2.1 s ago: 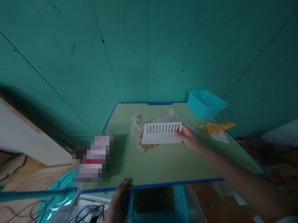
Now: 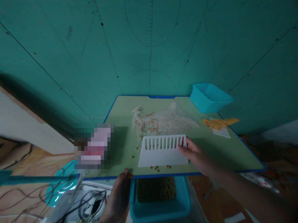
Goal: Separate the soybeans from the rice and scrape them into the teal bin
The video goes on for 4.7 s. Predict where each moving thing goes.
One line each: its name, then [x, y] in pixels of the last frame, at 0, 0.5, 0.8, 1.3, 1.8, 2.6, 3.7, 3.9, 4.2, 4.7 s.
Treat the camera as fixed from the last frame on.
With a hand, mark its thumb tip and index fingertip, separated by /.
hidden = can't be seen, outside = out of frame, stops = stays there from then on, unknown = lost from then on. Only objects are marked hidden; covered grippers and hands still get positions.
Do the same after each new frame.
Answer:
white slotted plastic scraper: [164, 151] [163, 157] [164, 159] [170, 141] [169, 134] [159, 143] [151, 136] [151, 140] [150, 142] [139, 138]
teal bin of soybeans: [159, 197] [160, 198] [160, 198] [160, 199] [159, 199] [156, 193] [153, 194] [155, 194] stops
loose soybeans: [157, 168] [162, 174] [167, 176] [145, 126] [147, 148] [150, 159] [144, 156] [145, 159] stops
left hand: [128, 170]/[130, 161] [130, 170]/[133, 160] [130, 170]/[132, 161] [128, 170]/[131, 161] [129, 170]/[131, 162] [128, 177]/[128, 169] [122, 172]/[132, 169] [123, 173]/[132, 172] [123, 172]/[129, 174] [123, 173]/[130, 171]
right hand: [177, 146]/[175, 144] [177, 151]/[174, 149] [178, 152]/[175, 151] [185, 139]/[183, 134] [181, 131]/[179, 127] [170, 136]/[168, 134] [162, 131]/[161, 129] [162, 133]/[160, 130] [161, 136]/[160, 133] [150, 131]/[150, 127]

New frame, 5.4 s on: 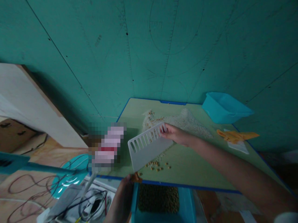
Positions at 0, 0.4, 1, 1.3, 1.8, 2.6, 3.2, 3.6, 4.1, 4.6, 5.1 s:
white slotted plastic scraper: [149, 146] [156, 150] [161, 149] [166, 144] [166, 151] [167, 155] [185, 151] [201, 156] [204, 159] [198, 162] [200, 167]
teal bin of soybeans: [162, 204] [165, 204] [167, 206] [167, 205] [167, 207] [166, 209] [166, 204] [172, 205] [184, 207] [187, 210] [188, 212]
loose soybeans: [155, 165] [156, 169] [158, 169] [158, 168] [159, 171] [160, 176] [158, 174] stops
left hand: [133, 174]/[138, 172] [134, 174]/[143, 177] [134, 174]/[141, 181] [134, 174]/[141, 180] [135, 175]/[142, 181] [137, 174]/[143, 182] [135, 174]/[142, 182] [136, 174]/[149, 175] [142, 174]/[158, 171] [145, 174]/[158, 171] [151, 177]/[162, 175]
right hand: [159, 136]/[161, 133] [166, 139]/[167, 136] [173, 141]/[170, 137] [177, 139]/[174, 134] [178, 145]/[174, 139] [180, 149]/[176, 143] [199, 146]/[195, 142] [216, 152]/[211, 146] [220, 157]/[215, 151] [217, 162]/[212, 155] [219, 167]/[212, 159]

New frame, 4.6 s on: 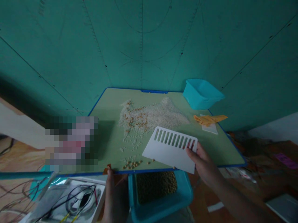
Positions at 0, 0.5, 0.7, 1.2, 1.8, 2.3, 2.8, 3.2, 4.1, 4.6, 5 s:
white slotted plastic scraper: [171, 149] [172, 153] [173, 157] [171, 159] [166, 150] [166, 155] [164, 149] [161, 150] [158, 153] [159, 150] [156, 150]
teal bin of soybeans: [159, 194] [159, 195] [159, 196] [145, 193] [138, 194] [137, 195] [136, 195] [137, 195] [136, 195] [135, 197] [130, 199]
loose soybeans: [133, 165] [133, 165] [133, 165] [133, 165] [133, 166] [131, 168] stops
left hand: [117, 168]/[135, 162] [123, 170]/[139, 166] [121, 170]/[135, 164] [108, 173]/[123, 166] [110, 169]/[112, 175] [110, 170]/[109, 175] [109, 171]/[112, 177] [109, 170]/[114, 178] [109, 171]/[113, 176] [109, 171]/[116, 175] [104, 173]/[114, 175]
right hand: [186, 147]/[184, 141] [187, 151]/[184, 144] [188, 154]/[185, 146] [187, 153]/[182, 149] [179, 145]/[177, 140] [179, 149]/[177, 140] [177, 145]/[176, 137] [174, 146]/[173, 140] [171, 149]/[170, 144] [172, 147]/[171, 143] [169, 147]/[169, 143]

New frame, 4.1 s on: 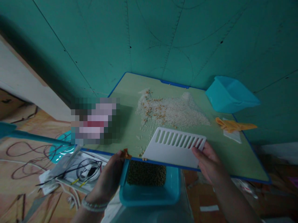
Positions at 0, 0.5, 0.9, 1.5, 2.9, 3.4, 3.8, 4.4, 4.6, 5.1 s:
white slotted plastic scraper: [176, 147] [178, 144] [175, 144] [169, 146] [173, 146] [179, 144] [181, 145] [179, 149] [181, 146] [180, 151]
teal bin of soybeans: [150, 182] [149, 183] [145, 184] [143, 185] [145, 184] stops
left hand: [125, 154]/[130, 159] [124, 154]/[132, 158] [120, 154]/[131, 158] stops
right hand: [192, 146]/[190, 141] [194, 144]/[192, 140] [192, 144]/[190, 139] [188, 145]/[185, 141] [190, 146]/[188, 141] [196, 144]/[193, 136] [197, 145]/[195, 137] [196, 147]/[193, 141] [198, 145]/[196, 134] [196, 150]/[193, 142]

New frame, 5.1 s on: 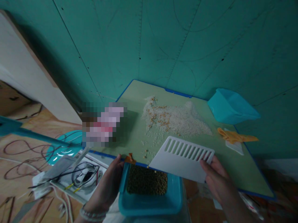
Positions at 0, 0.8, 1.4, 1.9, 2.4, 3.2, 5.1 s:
white slotted plastic scraper: [183, 159] [185, 148] [173, 149] [171, 158] [169, 159] [177, 115] [193, 164]
loose soybeans: [149, 167] [157, 117] [157, 117] [157, 117] [157, 117] [161, 122] [164, 117]
left hand: [125, 156]/[133, 167] [124, 156]/[131, 166] [122, 158]/[132, 162] [123, 157]/[131, 165] [122, 159]/[130, 158] [124, 155]/[133, 155] unknown
right hand: [200, 158]/[197, 150] [201, 151]/[201, 147] [189, 150]/[187, 147] [189, 158]/[185, 152] [185, 165]/[182, 162] [190, 117]/[190, 115] [216, 167]/[209, 160]

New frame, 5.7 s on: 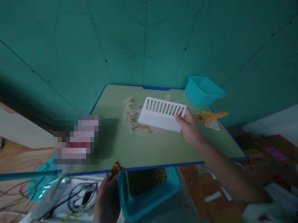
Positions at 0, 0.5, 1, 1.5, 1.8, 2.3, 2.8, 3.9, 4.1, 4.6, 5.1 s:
white slotted plastic scraper: [163, 115] [153, 116] [150, 123] [148, 130] [148, 134] [151, 139] [158, 143] [174, 145] [168, 150] [153, 144] [149, 147]
teal bin of soybeans: [149, 191] [141, 189] [141, 189] [141, 189] [142, 189] [147, 190] [149, 189] [149, 189] [148, 190] [142, 189] [136, 191]
loose soybeans: [139, 125] [139, 130] [139, 137] [135, 145] [135, 152] [135, 158] [138, 163] [137, 117] stops
left hand: [114, 173]/[123, 167] [106, 172]/[116, 167] [106, 171]/[116, 166] [106, 171]/[118, 164] [106, 171]/[119, 165] [110, 169]/[123, 164] [112, 167]/[124, 170] [113, 168]/[125, 170] [110, 169]/[122, 168] [104, 172]/[118, 164] [101, 174]/[112, 174]
right hand: [174, 115]/[176, 112] [165, 117]/[166, 114] [163, 120]/[163, 116] [161, 127]/[162, 124] [162, 130]/[161, 127] [165, 136]/[165, 133] [173, 139]/[172, 135] [189, 144]/[186, 138] [183, 147]/[181, 140] [169, 142]/[168, 135] [164, 145]/[162, 140]

